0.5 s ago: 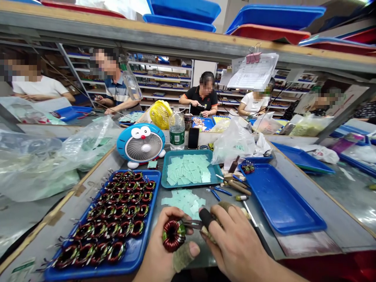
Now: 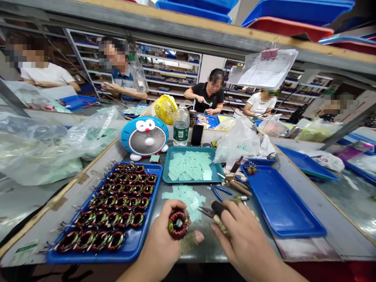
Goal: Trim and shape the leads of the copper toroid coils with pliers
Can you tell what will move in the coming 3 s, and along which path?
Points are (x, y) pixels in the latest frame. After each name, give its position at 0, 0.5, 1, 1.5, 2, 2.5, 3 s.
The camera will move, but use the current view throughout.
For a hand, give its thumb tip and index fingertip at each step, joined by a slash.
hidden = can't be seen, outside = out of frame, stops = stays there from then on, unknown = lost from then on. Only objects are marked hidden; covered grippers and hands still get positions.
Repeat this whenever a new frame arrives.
copper toroid coil: (178, 224) (176, 219) (188, 228) (186, 236) (188, 240) (188, 236) (186, 203)
pliers with worn brownish taped handles: (216, 218) (223, 222) stops
needle-nose pliers with cream taped handles: hidden (233, 205) (217, 237) (217, 248) (226, 250) (225, 245) (209, 214)
left hand: (199, 238)/(183, 212) (195, 226)/(185, 207) (205, 259)/(196, 223) (204, 281)/(199, 230) (211, 278)/(199, 239) (208, 269)/(200, 234) (185, 210)/(185, 203)
right hand: (217, 223)/(219, 226) (232, 213)/(235, 214) (217, 249)/(223, 249) (218, 263)/(225, 259) (229, 257)/(238, 260) (228, 252)/(236, 256) (220, 225)/(219, 225)

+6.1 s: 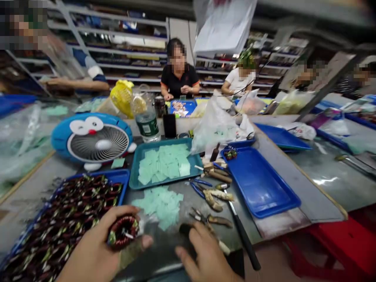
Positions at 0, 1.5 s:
right hand: (183, 255)/(181, 238) (312, 227)/(308, 224)

